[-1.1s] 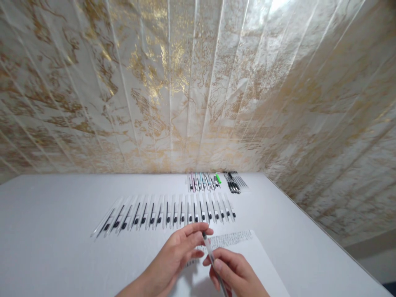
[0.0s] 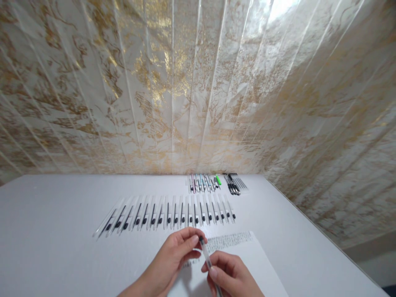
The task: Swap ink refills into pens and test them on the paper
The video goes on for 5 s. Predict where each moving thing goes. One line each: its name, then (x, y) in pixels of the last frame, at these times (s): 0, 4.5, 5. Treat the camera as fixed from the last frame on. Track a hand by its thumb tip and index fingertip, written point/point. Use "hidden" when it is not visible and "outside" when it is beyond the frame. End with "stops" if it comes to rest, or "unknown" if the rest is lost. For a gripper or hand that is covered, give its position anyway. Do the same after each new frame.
left hand: (203, 235)/(206, 239) (186, 186)/(186, 179) (187, 181)/(185, 179)

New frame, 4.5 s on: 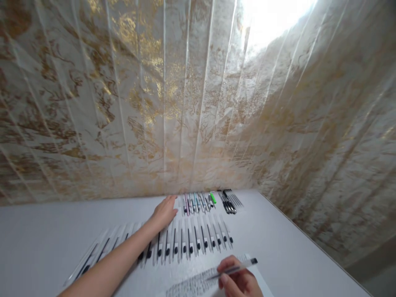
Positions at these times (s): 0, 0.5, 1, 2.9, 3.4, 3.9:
clear pen with black refill: hidden hidden (243, 272) (243, 201) stops
clear pen cap: hidden (176, 201) (196, 274) hidden hidden hidden
left hand: (179, 208)/(179, 201) (180, 203)/(179, 201) (198, 277)/(200, 279) unknown

